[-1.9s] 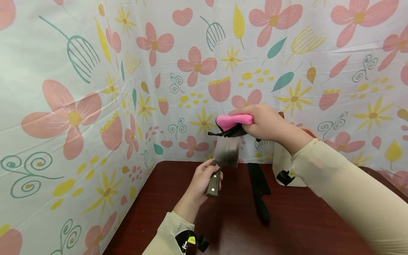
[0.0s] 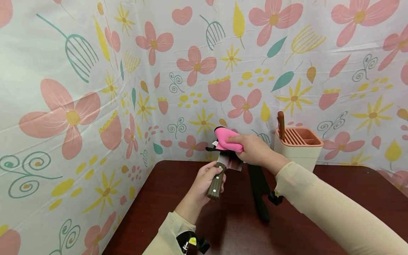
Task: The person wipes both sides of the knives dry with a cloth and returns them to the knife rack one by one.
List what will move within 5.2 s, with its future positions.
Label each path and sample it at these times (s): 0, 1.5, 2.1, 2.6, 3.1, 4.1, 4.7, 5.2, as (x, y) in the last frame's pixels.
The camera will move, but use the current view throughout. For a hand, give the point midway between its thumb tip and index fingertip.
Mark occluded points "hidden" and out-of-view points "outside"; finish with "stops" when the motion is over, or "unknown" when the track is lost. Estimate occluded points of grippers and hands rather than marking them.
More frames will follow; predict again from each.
steel cleaver with dark wooden handle: (226, 161) (225, 163) (222, 168) (219, 171) (221, 161) (227, 156) (225, 158) (223, 159)
pink cloth with black trim: (228, 141) (228, 147) (228, 153) (222, 157) (220, 162) (225, 178) (225, 183) (225, 185)
right hand: (238, 145) (243, 154) (244, 162) (232, 165) (227, 170) (231, 187) (231, 192) (231, 194)

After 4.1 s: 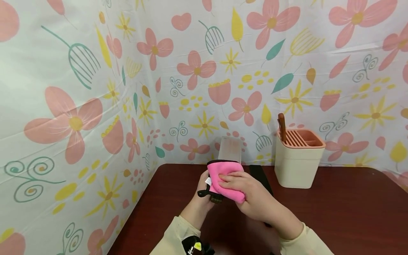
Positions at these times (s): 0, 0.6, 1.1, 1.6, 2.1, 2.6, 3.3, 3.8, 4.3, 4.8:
steel cleaver with dark wooden handle: (227, 159) (225, 160) (223, 161) (221, 162) (221, 162) (220, 162) (218, 162) (221, 163) (221, 162) (223, 158)
pink cloth with black trim: (225, 181) (225, 185) (225, 187) (225, 194) (227, 195) (228, 198) (245, 167) (226, 168) (223, 171) (223, 178)
right hand: (231, 189) (231, 194) (231, 197) (232, 200) (237, 203) (242, 204) (258, 167) (238, 172) (230, 177) (228, 187)

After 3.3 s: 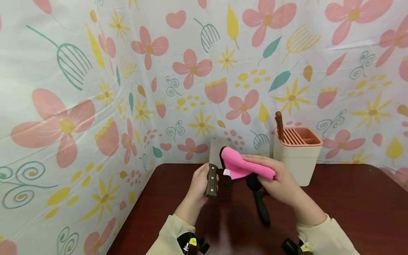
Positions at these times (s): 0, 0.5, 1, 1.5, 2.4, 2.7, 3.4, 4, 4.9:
steel cleaver with dark wooden handle: (215, 162) (218, 163) (218, 162) (220, 158) (220, 159) (223, 161) (224, 166) stops
pink cloth with black trim: (242, 166) (224, 168) (220, 170) (220, 178) (216, 184) (216, 186) (225, 198) (255, 187) (268, 179)
left hand: (219, 165) (222, 166) (222, 165) (221, 167) (216, 168) (220, 169) (228, 173) (233, 181) (231, 173)
right hand: (256, 167) (235, 171) (228, 177) (225, 187) (219, 197) (218, 200) (232, 207) (267, 187) (280, 177)

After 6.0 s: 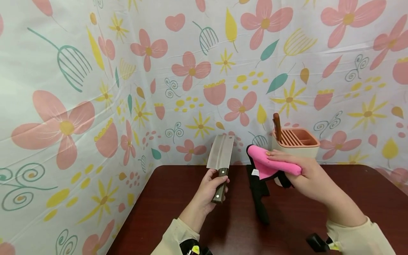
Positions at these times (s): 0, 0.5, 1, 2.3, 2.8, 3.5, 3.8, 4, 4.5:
pink cloth with black trim: (269, 164) (246, 128) (223, 130) (219, 142) (219, 147) (219, 147) (220, 145) (222, 143) (217, 153)
right hand: (281, 161) (258, 125) (234, 129) (228, 147) (226, 152) (229, 153) (235, 152) (237, 151) (232, 159)

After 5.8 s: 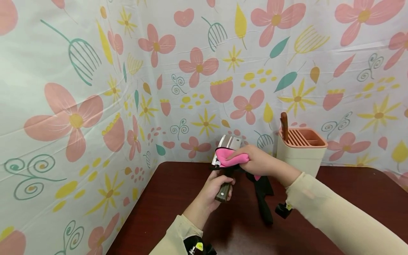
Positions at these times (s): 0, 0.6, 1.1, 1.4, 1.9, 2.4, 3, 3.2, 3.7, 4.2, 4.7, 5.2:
pink cloth with black trim: (231, 159) (238, 158) (243, 131) (236, 122) (228, 136) (227, 141) (226, 146) (227, 148) (229, 146) (230, 149) (232, 146) (231, 149)
right hand: (238, 161) (246, 156) (253, 127) (248, 121) (239, 139) (236, 146) (234, 152) (237, 153) (237, 152) (238, 155) (242, 152) (245, 153)

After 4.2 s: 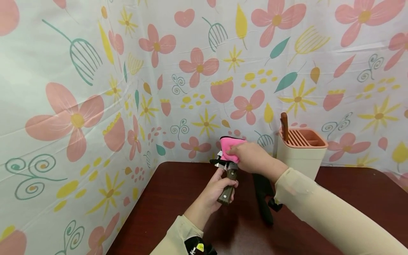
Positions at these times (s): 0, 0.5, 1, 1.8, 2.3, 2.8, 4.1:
pink cloth with black trim: (230, 149) (232, 146) (232, 150) (223, 160) (230, 145) (233, 127) (222, 151)
left hand: (241, 173) (241, 173) (240, 173) (240, 179) (237, 170) stops
right hand: (239, 155) (242, 152) (246, 153) (238, 162) (241, 146) (244, 130) (231, 154)

